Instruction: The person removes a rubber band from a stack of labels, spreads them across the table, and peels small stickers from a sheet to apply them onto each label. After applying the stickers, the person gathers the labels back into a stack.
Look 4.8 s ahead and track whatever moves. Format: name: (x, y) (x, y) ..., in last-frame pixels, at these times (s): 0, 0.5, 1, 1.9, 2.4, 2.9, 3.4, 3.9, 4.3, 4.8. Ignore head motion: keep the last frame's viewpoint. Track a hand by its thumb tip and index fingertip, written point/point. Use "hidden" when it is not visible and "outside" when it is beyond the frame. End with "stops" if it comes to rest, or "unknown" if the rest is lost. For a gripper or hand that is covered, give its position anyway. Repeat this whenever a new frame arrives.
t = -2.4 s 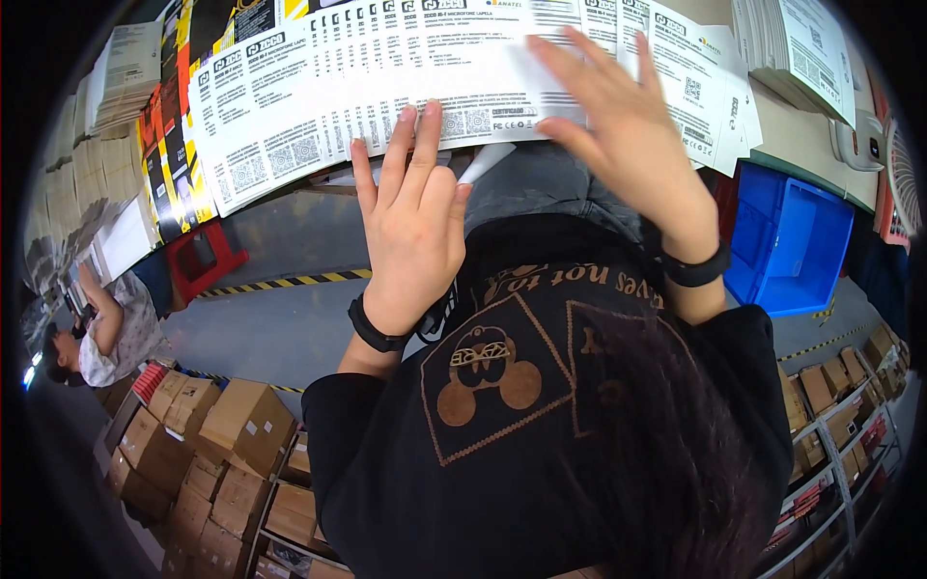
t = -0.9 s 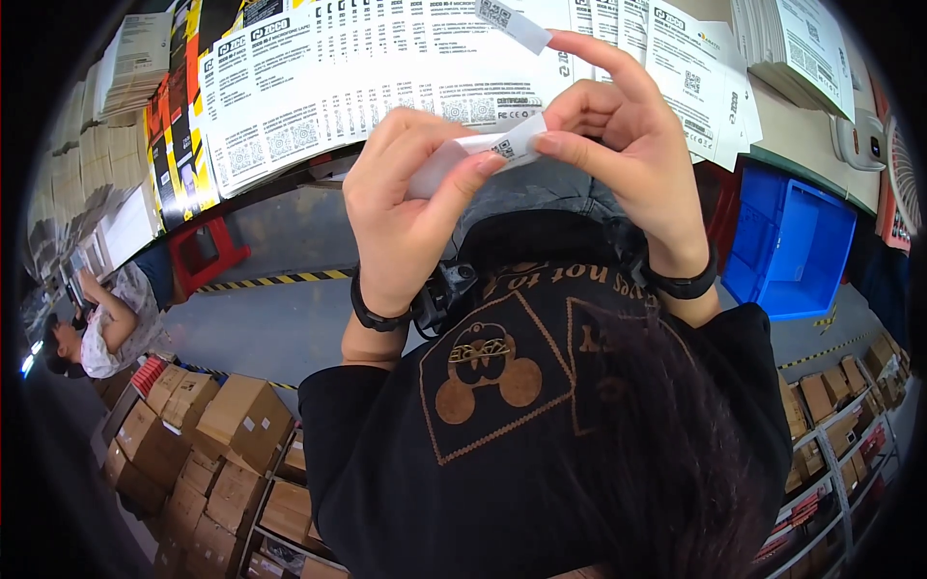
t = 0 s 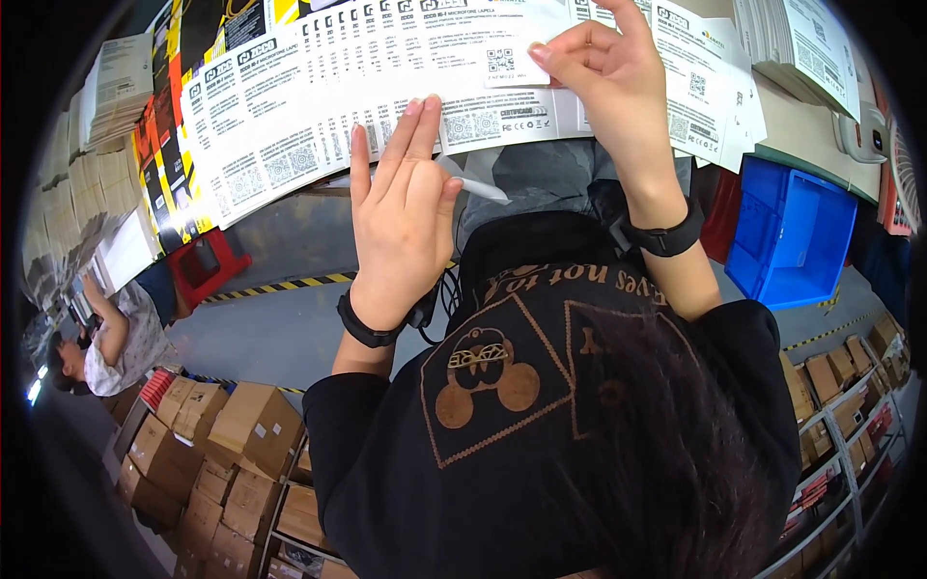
white sticker backing sheet: (481, 188) (484, 189) (477, 191) hidden hidden (484, 190) (469, 187) (437, 175) (452, 164) (516, 177)
white printed label card: hidden hidden hidden (463, 74) (463, 74) (463, 74) (503, 58) (548, 59) (548, 59) hidden
small QR code sticker: hidden hidden hidden hidden hidden hidden hidden hidden (471, 153) (575, 74)
right hand: (536, 54)/outside (528, 53)/outside (523, 55)/outside (519, 51)/(520, 47) (506, 58)/(513, 55) (501, 49)/(533, 40) (453, 121)/(443, 34) (493, 192)/(487, 154) (512, 171)/(514, 154) (605, 97)/(602, 61)

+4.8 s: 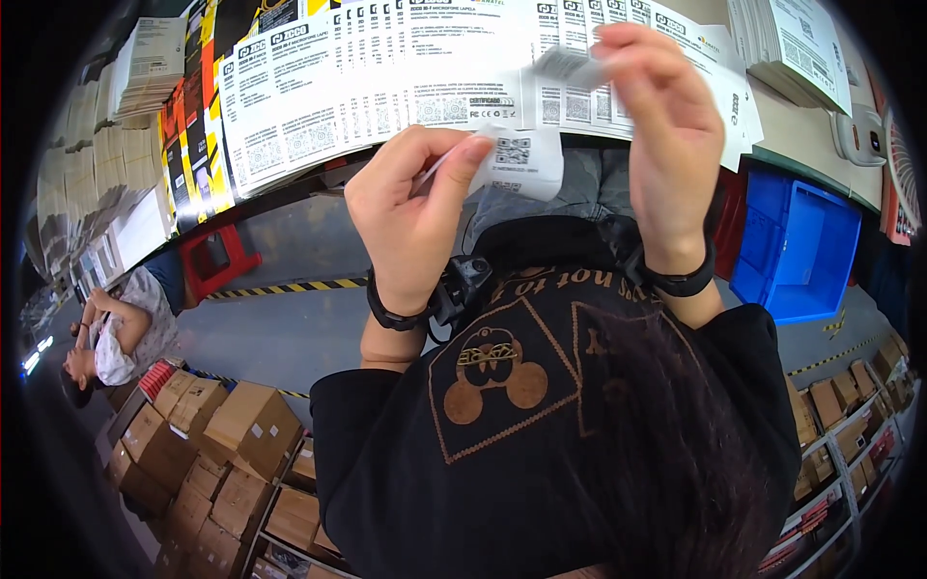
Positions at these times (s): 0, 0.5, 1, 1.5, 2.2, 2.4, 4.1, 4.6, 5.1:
white sticker backing sheet: (519, 162) (488, 147) (485, 167) (484, 167) (470, 168) (469, 167) hidden (471, 169) (448, 168)
white printed label card: (463, 61) (463, 61) (463, 61) (463, 61) (447, 63) (505, 62) hidden hidden hidden
white printed label card: hidden hidden hidden hidden hidden (456, 73) (456, 73) (456, 73) (487, 51)
small QR code sticker: (519, 153) (522, 115) (484, 63) (485, 63) (467, 58) hidden hidden hidden hidden
small QR code sticker: (569, 67) (576, 11) hidden hidden hidden hidden (480, 61) (466, 62) hidden
left hand: (477, 144)/(469, 146) (437, 140)/(431, 147) (448, 159)/(432, 174) (449, 161)/(430, 178) (440, 167)/(420, 182) (434, 166)/(420, 179) unknown
right hand: (596, 86)/(593, 55) (565, 118)/(589, 12) (508, 55)/outside (503, 55)/(519, 3) (458, 63)/outside (476, 138)/(477, 36) (493, 51)/(496, 58) (483, 56)/(510, 24) (456, 139)/(446, 56)

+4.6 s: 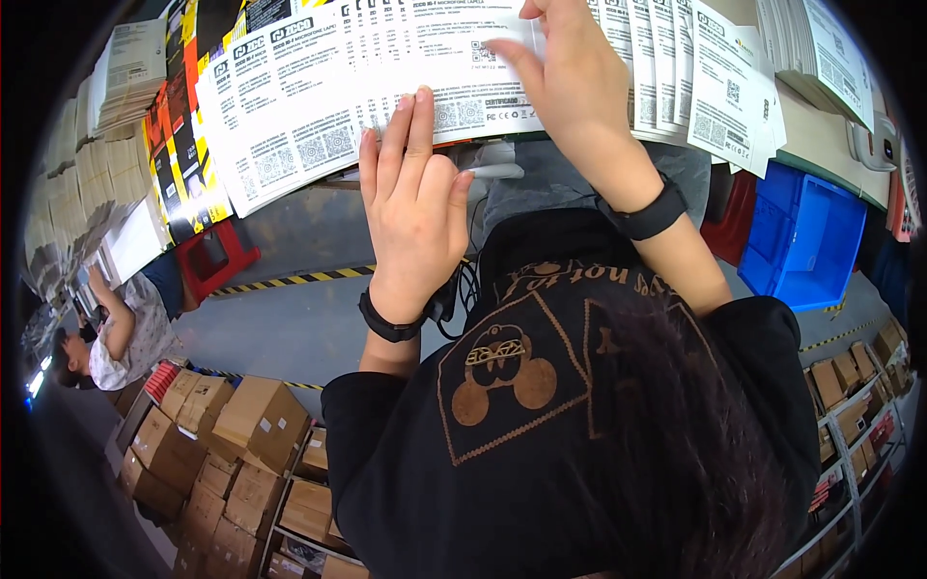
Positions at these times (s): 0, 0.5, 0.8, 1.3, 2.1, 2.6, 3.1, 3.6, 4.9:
white sticker backing sheet: (495, 171) (471, 170) (483, 163) (493, 160) (493, 159) (481, 151) (455, 168) (473, 156) hidden
white printed label card: (475, 65) (517, 44) (574, 43) (574, 43) hidden hidden hidden hidden hidden
small QR code sticker: hidden hidden hidden hidden (507, 170) (502, 155) (510, 60) (491, 56) (492, 60)
small QR code sticker: hidden hidden hidden hidden outside (488, 27) (493, 4) outside hidden
left hand: (458, 169)/(443, 186) (443, 170)/(433, 185) (442, 172)/(427, 186) (476, 159)/(478, 128) (445, 132)/(452, 119) (429, 131)/(438, 119) (402, 148)/(408, 149) (429, 155)/(421, 175) unknown
right hand: (504, 46)/(536, 13) (482, 141)/(471, 48) (543, 148)/(540, 53) (521, 179)/(521, 159) (561, 149)/(570, 17) (530, 155)/(516, 48) (541, 39)/outside (510, 44)/outside (509, 46)/outside

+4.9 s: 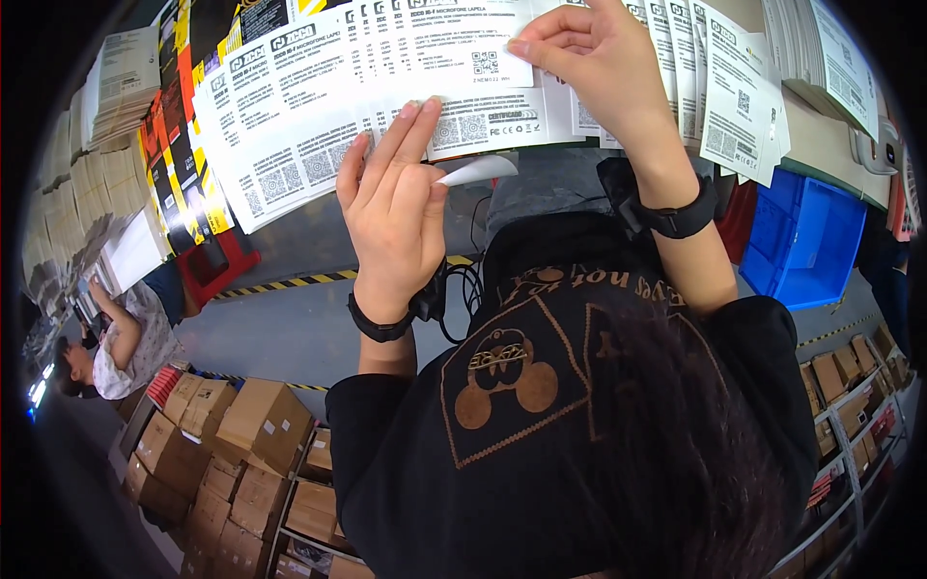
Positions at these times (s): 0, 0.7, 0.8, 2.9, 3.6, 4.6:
white sticker backing sheet: hidden (480, 166) (479, 166) (470, 163) (461, 169) (470, 166)
white printed label card: (478, 77) (478, 72) (478, 71) (567, 13) hidden hidden
white printed label card: hidden hidden hidden (459, 74) (462, 71) (550, 5)
right hand: (517, 53)/outside (513, 44)/outside (515, 41)/outside (493, 62)/(502, 53) (503, 53)/(524, 16) (523, 196)/(515, 160)

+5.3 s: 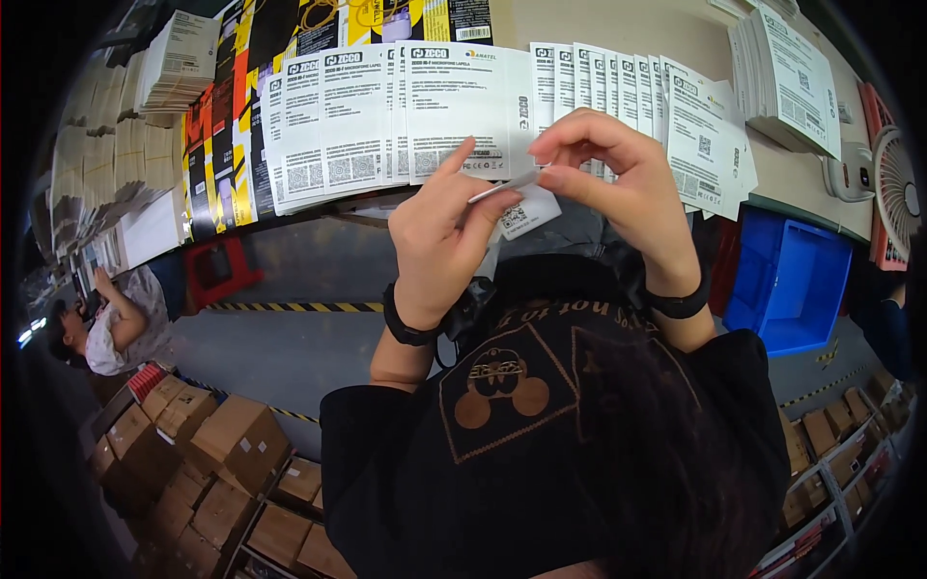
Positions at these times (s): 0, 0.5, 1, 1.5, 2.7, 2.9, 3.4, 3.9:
white sticker backing sheet: (524, 208) (482, 208) (474, 204) hidden hidden (477, 206) (462, 204) (464, 201)
white printed label card: (468, 107) (468, 107) (468, 107) (468, 107) (468, 107) (468, 107) (454, 115) (527, 97)
small QR code sticker: (507, 185) (503, 116) (474, 114) (477, 116) (469, 115) (467, 116) (465, 114) hidden
small QR code sticker: (521, 216) (482, 214) (476, 208) hidden hidden (475, 213) hidden hidden
left hand: (509, 193)/(499, 192) (461, 201)/(432, 218) (445, 205)/(426, 222) unknown
right hand: (541, 177)/(536, 150) (528, 108)/(526, 104) (490, 110)/(490, 109) (493, 110)/(493, 109) (479, 120)/(499, 114) (473, 127)/(509, 107) (462, 136)/(467, 83) (517, 173)/(511, 110)

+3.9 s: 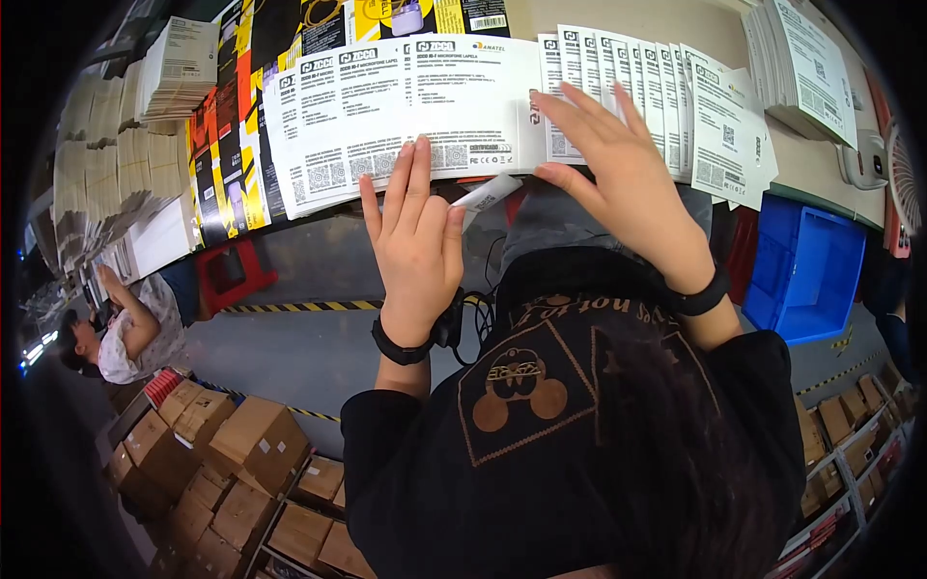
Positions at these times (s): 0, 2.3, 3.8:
white printed label card: (471, 106) (472, 111) (538, 87)
right hand: (542, 166)/(534, 101) (470, 132)/(528, 95) (524, 190)/(505, 132)

